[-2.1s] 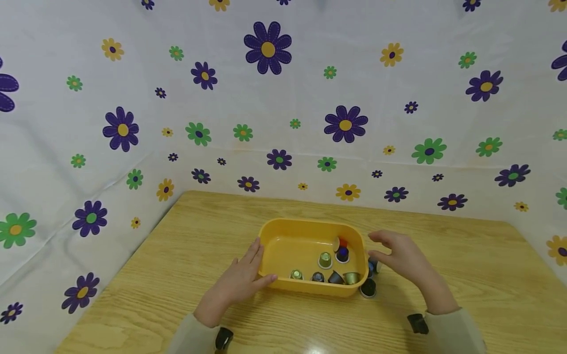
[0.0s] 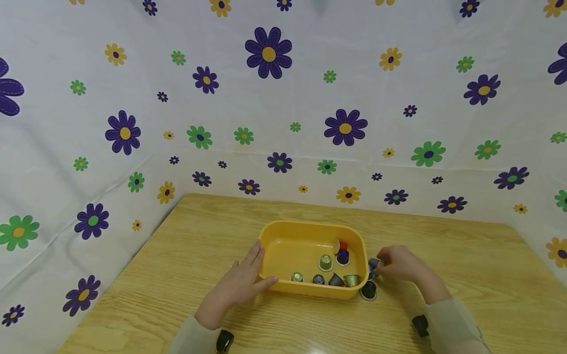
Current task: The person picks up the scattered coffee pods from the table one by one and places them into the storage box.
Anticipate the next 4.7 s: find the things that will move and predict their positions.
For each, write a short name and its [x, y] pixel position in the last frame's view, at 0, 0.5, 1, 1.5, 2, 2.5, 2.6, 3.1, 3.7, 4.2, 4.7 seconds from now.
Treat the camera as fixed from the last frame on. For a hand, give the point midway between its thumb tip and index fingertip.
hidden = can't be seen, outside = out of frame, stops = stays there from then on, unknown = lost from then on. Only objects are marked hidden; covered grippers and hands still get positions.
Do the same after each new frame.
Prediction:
light blue coffee pod: [375, 264] [374, 263] [375, 260] [379, 254] [379, 252] [362, 253] [357, 253] [331, 252] [312, 250] stops
right hand: [360, 260] [360, 262] [361, 258] [365, 251] [364, 249] [348, 250] [343, 250] [319, 250] [302, 248] stops

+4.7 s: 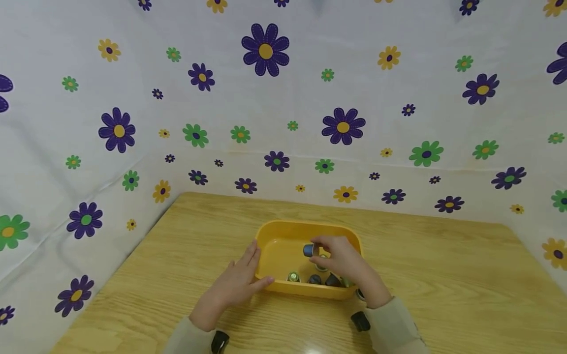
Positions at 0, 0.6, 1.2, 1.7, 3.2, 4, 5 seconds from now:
light blue coffee pod: [309, 250] [309, 271] stops
right hand: [299, 247] [296, 246] [298, 246] [319, 247] [354, 259] [347, 266] [356, 264]

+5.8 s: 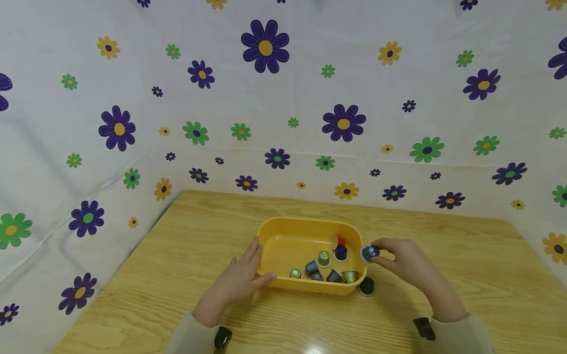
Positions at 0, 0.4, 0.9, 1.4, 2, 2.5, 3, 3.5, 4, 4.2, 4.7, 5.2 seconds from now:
dark metallic blue coffee pod: [370, 254] [349, 251] [337, 265] stops
black coffee pod: [366, 286] [366, 286] [366, 286] [366, 286] [366, 286] [365, 286] [367, 285] [374, 277] [377, 266] [375, 263] [345, 250] [309, 239]
right hand: [356, 249] [338, 246] [335, 243] [348, 249] [355, 263] [351, 276] [351, 279] [358, 270] [362, 259] [360, 256] [333, 245] [299, 236]

